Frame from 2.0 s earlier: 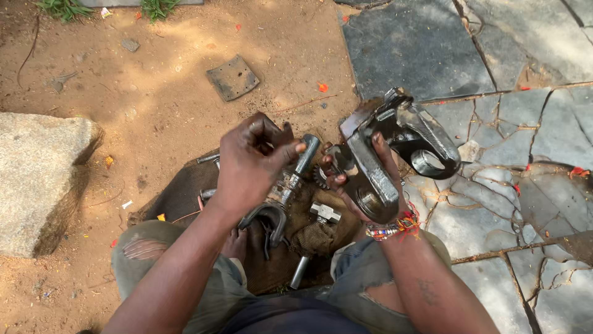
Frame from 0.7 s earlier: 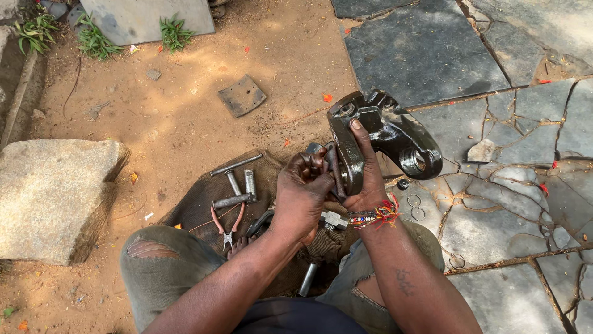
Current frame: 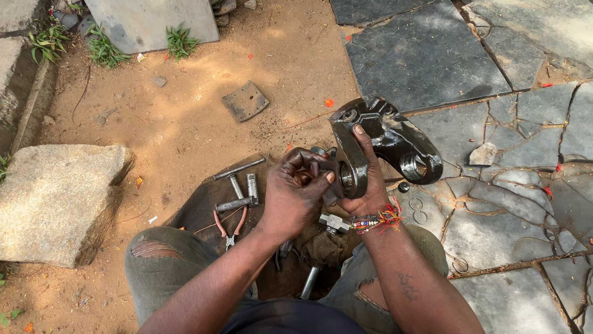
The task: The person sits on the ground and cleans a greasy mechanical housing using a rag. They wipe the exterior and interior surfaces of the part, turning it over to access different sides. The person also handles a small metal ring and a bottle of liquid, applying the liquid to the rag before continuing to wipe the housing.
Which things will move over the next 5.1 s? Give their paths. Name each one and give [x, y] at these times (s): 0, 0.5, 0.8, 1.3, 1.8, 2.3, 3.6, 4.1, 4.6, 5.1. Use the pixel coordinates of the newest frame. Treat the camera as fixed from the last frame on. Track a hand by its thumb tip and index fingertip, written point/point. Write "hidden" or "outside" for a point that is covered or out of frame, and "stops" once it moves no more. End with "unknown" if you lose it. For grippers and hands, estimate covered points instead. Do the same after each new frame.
dark greasy metal yoke housing: [384, 138] [377, 137] [381, 130] [383, 143] [390, 141] [388, 138] [387, 155] [395, 153] [385, 152] [376, 162]
left hand: [331, 175]/[327, 167] [332, 167]/[322, 163] [331, 177]/[329, 173] [319, 175]/[312, 171] [315, 166]/[318, 156] [314, 161]/[313, 161] [307, 178]/[307, 177] [318, 174]/[315, 177] [308, 178]/[302, 177] [313, 200]/[314, 194]
right hand: [359, 128]/[337, 134] [348, 133]/[329, 138] [351, 130]/[335, 134] [360, 130]/[350, 124] [366, 127]/[347, 128] [366, 127]/[359, 121] [360, 147]/[342, 141] [371, 144]/[350, 136] [357, 143]/[347, 137] [348, 150]/[335, 144]

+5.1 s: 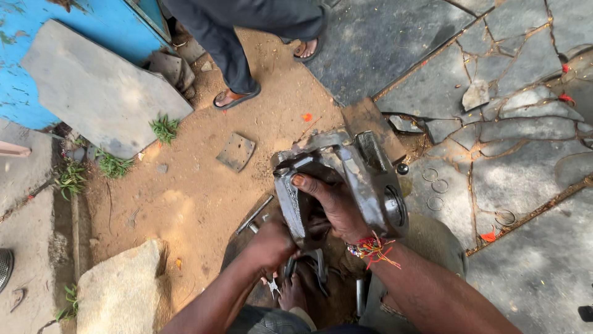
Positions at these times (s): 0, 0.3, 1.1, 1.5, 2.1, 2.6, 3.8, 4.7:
dark greasy metal yoke housing: [335, 178] [336, 174] [333, 165] [335, 164] [332, 175] [330, 178] [325, 162] [347, 166]
small dark folded abrasive rag: hidden hidden hidden hidden hidden hidden [267, 166] [289, 164]
left hand: [305, 234]/[303, 229] [294, 232]/[283, 228] [308, 227]/[298, 213] [308, 227]/[313, 225] [286, 227]/[280, 229] [296, 224]/[292, 217] [258, 179]/[259, 171] [288, 165]/[282, 164]
right hand: [300, 181]/[292, 178] [307, 179]/[296, 176] [303, 171]/[300, 166] [303, 166]/[299, 159] [298, 180]/[291, 176] [298, 180]/[292, 178] [337, 194]/[338, 198] [361, 193]/[359, 193]

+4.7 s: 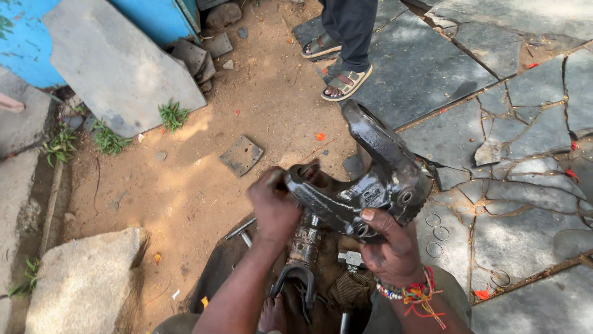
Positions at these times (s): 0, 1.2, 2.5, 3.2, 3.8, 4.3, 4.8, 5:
dark greasy metal yoke housing: [366, 186] [359, 190] [322, 193] [335, 229] [333, 219] [331, 207] [366, 227] [364, 232]
small dark folded abrasive rag: [309, 171] [300, 162] [290, 181] hidden hidden hidden [319, 244] [310, 216]
left hand: [308, 171]/[301, 169] [296, 173]/[280, 161] [289, 187]/[288, 180] [303, 212]/[308, 204] [324, 222]/[328, 222] [318, 227]/[320, 221] [313, 238]/[304, 248] [306, 216]/[306, 214]
right hand: [374, 215]/[373, 214] [372, 204]/[364, 204] [342, 194]/[319, 196] [343, 223]/[335, 230] [337, 222]/[348, 201] [330, 225]/[349, 207] [373, 225]/[369, 226] [375, 226]/[370, 228]

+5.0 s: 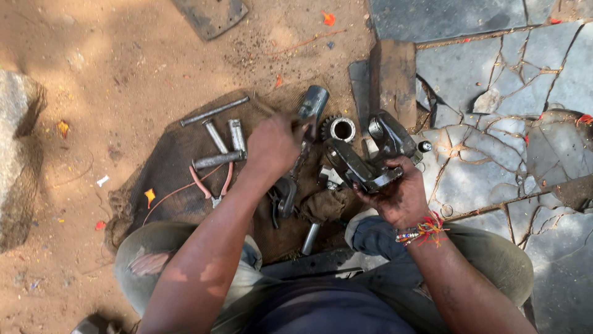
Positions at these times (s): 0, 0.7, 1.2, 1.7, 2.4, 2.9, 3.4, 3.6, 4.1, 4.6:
dark greasy metal yoke housing: [371, 162] [321, 168] [316, 176] [317, 178] [310, 177] [309, 183] [285, 146] [268, 141] [257, 150] [255, 144]
small dark folded abrasive rag: [302, 128] [311, 112] [313, 117] [329, 138] [364, 128] [365, 136] [341, 143] [324, 154] [300, 160] [292, 165]
left hand: [300, 129]/[294, 122] [309, 115]/[308, 114] [312, 123]/[306, 119] [327, 134]/[326, 138] [300, 139]/[293, 153] [297, 152]/[291, 159] [291, 147]/[285, 138] [278, 153]/[276, 144] [276, 138]/[277, 136] [270, 136]/[278, 136]
right hand: [391, 161]/[374, 156] [328, 168]/[323, 172] [329, 176]/[322, 173] [331, 154]/[335, 131] [360, 129]/[366, 129] [356, 137]/[367, 136] [341, 131]/[351, 129] [321, 144]/[329, 144] [294, 163]/[299, 159] [287, 174]/[278, 159]

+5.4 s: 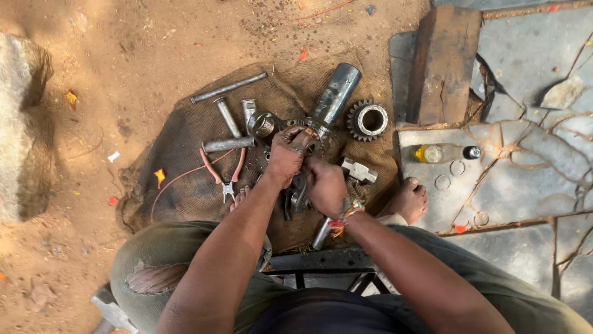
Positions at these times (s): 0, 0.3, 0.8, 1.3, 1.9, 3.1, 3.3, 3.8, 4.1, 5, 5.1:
small dark folded abrasive rag: [307, 164] hidden hidden hidden hidden [334, 168] [323, 161] [308, 168] [309, 159] [309, 163] [309, 165]
left hand: [310, 134]/[309, 132] [307, 136]/[306, 134] [306, 128]/[305, 129] [301, 130]/[297, 129] [293, 133]/[297, 135] [288, 129]/[284, 124] [305, 135]/[309, 135] [311, 140]/[317, 141] [312, 143]/[317, 142] [316, 147]/[318, 143] [313, 150]/[314, 146]
right hand: [309, 171]/[305, 164] [322, 175]/[312, 160] [311, 168]/[310, 152] [310, 185]/[304, 167] [330, 197]/[327, 166] [335, 165]/[337, 157] [320, 169]/[321, 161] [310, 192]/[305, 170] [316, 175]/[309, 168] [309, 196]/[303, 173] [319, 191]/[307, 170]

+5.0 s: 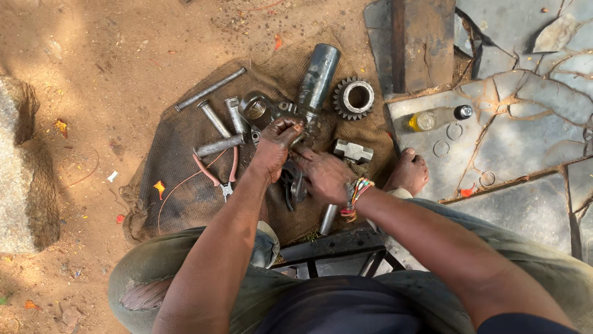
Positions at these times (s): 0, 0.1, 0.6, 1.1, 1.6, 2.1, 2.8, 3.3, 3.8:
dark greasy metal yoke housing: [272, 115] [272, 120] [273, 111] [276, 118] [275, 122] [273, 115] [271, 118] [276, 132] [276, 116]
left hand: [302, 131]/[304, 127] [300, 135]/[301, 130] [278, 122]/[284, 118] [283, 132]/[284, 128] [287, 138]/[291, 136] [282, 136]/[290, 124] [283, 129]/[290, 130] [283, 140]/[293, 132] [285, 129]/[291, 127]
right hand: [304, 181]/[293, 158] [313, 175]/[299, 155] [304, 168]/[288, 144] [293, 164]/[291, 157] [300, 180]/[287, 159] [307, 175]/[291, 153] [287, 177]/[284, 174] [302, 175]/[293, 165] [297, 168]/[288, 151]

